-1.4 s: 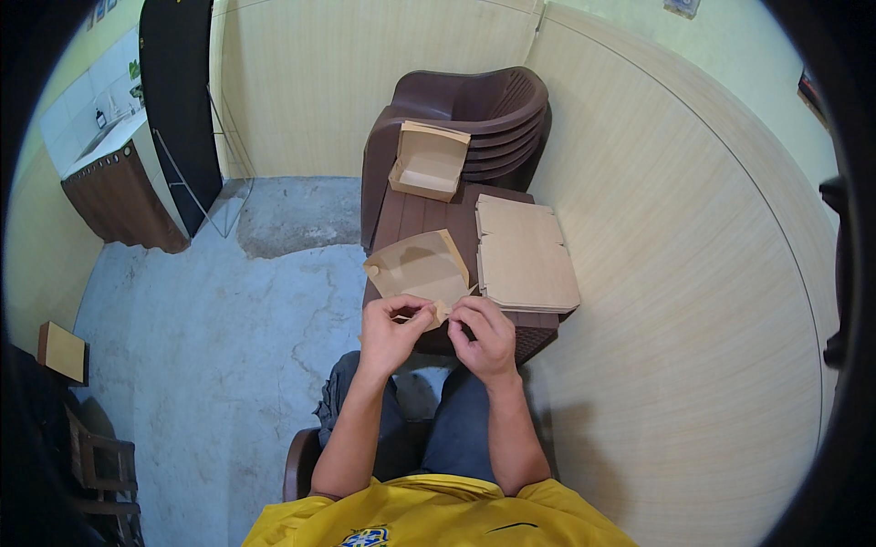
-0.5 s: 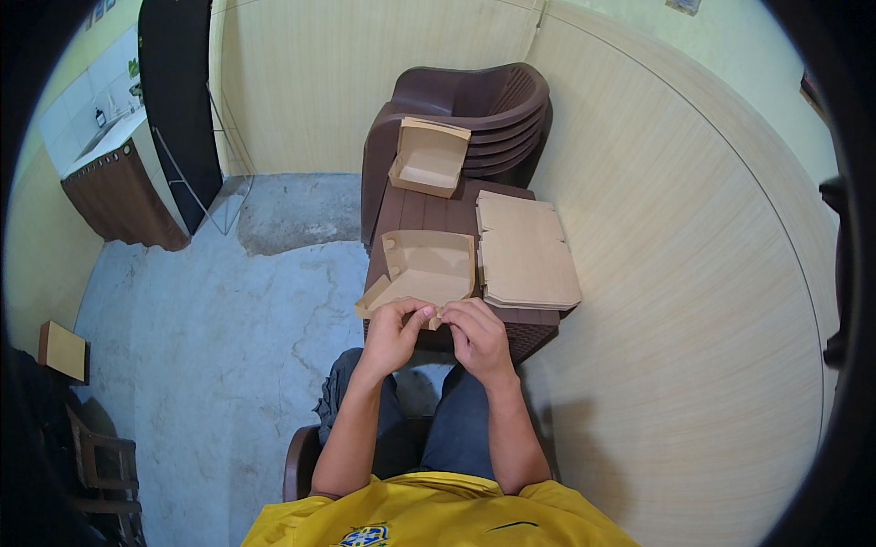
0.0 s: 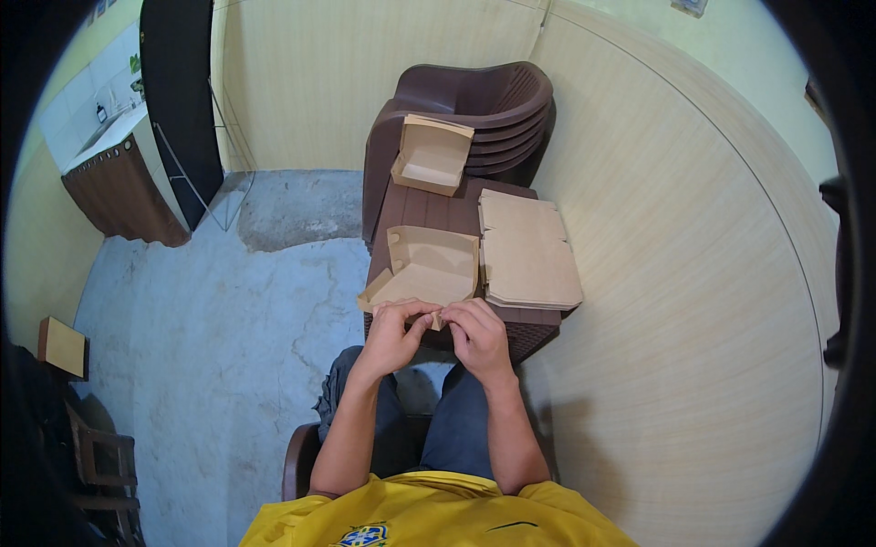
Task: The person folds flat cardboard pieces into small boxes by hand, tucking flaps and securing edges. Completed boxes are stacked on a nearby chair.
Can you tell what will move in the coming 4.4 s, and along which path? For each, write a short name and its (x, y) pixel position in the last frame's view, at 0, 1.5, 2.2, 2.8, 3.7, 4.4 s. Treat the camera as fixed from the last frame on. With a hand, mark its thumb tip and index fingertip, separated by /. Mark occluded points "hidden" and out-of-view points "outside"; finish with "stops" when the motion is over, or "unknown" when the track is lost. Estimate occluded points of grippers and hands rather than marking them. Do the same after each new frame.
folded brown cardboard box: (424, 275) (397, 274) stops
right hand: (452, 322)/(448, 315) (452, 311)/(452, 305) (451, 305)/(452, 302) stops

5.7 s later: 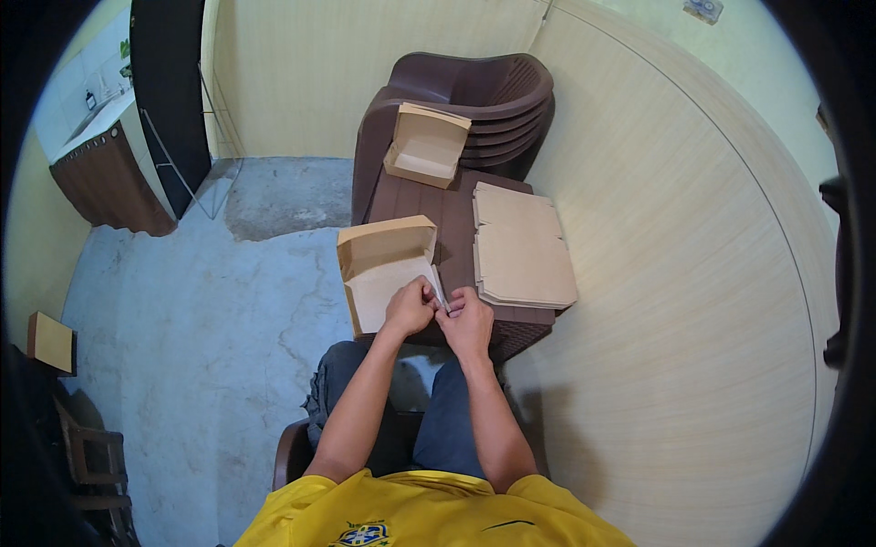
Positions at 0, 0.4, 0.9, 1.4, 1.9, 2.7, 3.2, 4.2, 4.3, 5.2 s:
folded brown cardboard box: (389, 271) (387, 271) (388, 273) (389, 272) (374, 279) (427, 268) (431, 128) (424, 164) (424, 169) (430, 172)
stack of nested cardboard boxes: (426, 146) (426, 146) (426, 146) (426, 146) (426, 146) (426, 146) (426, 146) (435, 121) (434, 126) (437, 131)
left hand: (433, 303)/(422, 298) (436, 305)/(432, 296) (436, 303)/(428, 292) (442, 307)/(448, 283) (441, 301)/(441, 295) (374, 217)/(365, 214) (393, 142)/(385, 126) (383, 172)/(381, 149) (384, 175)/(386, 151) (463, 271)/(439, 230)
right hand: (442, 309)/(454, 294) (441, 308)/(452, 296) (447, 305)/(456, 299) (449, 313)/(458, 293) (451, 314)/(461, 292) (464, 296)/(477, 267) (454, 160)/(463, 147) (451, 188)/(454, 185) (451, 194)/(454, 189) (507, 275)/(531, 257)

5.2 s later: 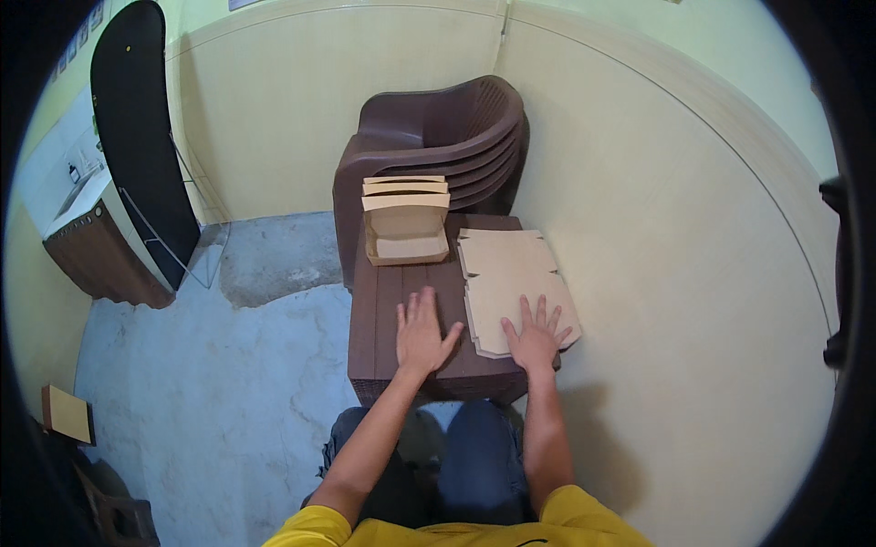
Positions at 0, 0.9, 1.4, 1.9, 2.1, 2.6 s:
left hand: (458, 326)/(426, 288) (495, 329)/(495, 325) (482, 349)/(477, 332) stops
right hand: (504, 321)/(527, 297) (518, 346)/(520, 324) (513, 354)/(519, 340) (519, 347)/(522, 332) (511, 351)/(515, 334) (509, 354)/(516, 334)

